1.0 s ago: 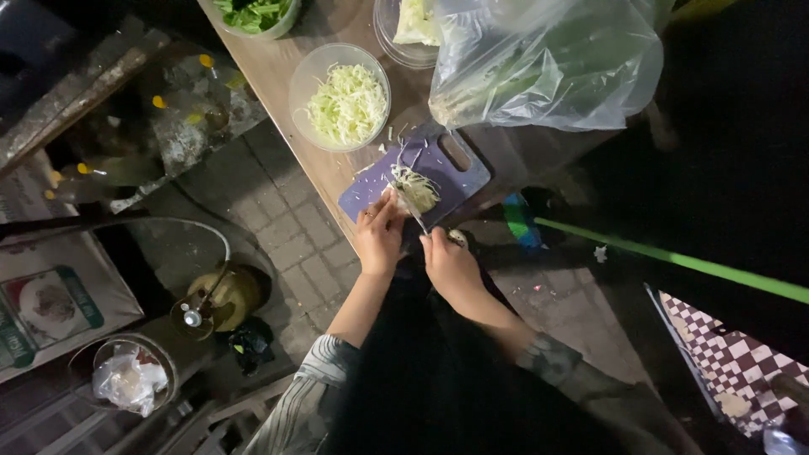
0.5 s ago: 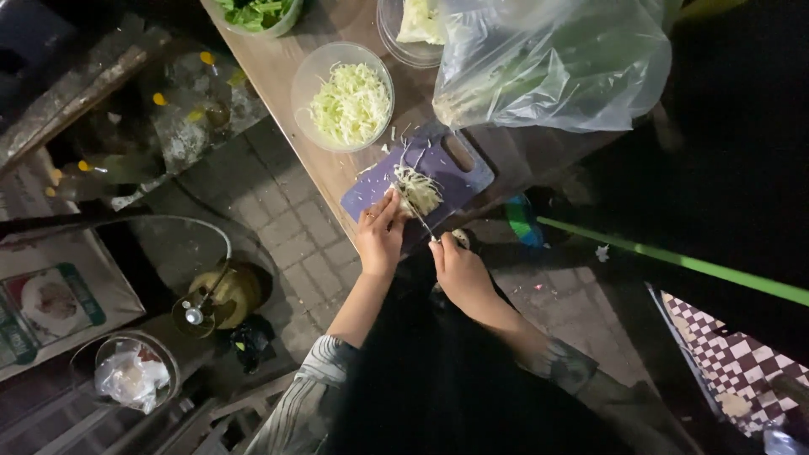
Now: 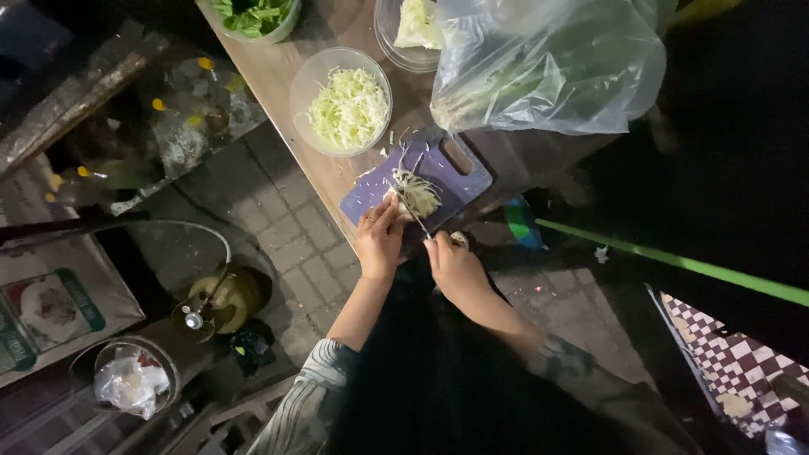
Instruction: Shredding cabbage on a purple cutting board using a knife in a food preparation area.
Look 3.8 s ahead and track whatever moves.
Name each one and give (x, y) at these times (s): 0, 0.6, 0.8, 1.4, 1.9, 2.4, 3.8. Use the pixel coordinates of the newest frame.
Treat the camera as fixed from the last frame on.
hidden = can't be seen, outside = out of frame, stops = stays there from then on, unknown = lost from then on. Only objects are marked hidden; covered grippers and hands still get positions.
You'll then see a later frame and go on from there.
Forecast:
kitchen knife: (416, 219) (410, 207) (407, 203) (416, 219) (406, 204) (412, 213) (403, 202)

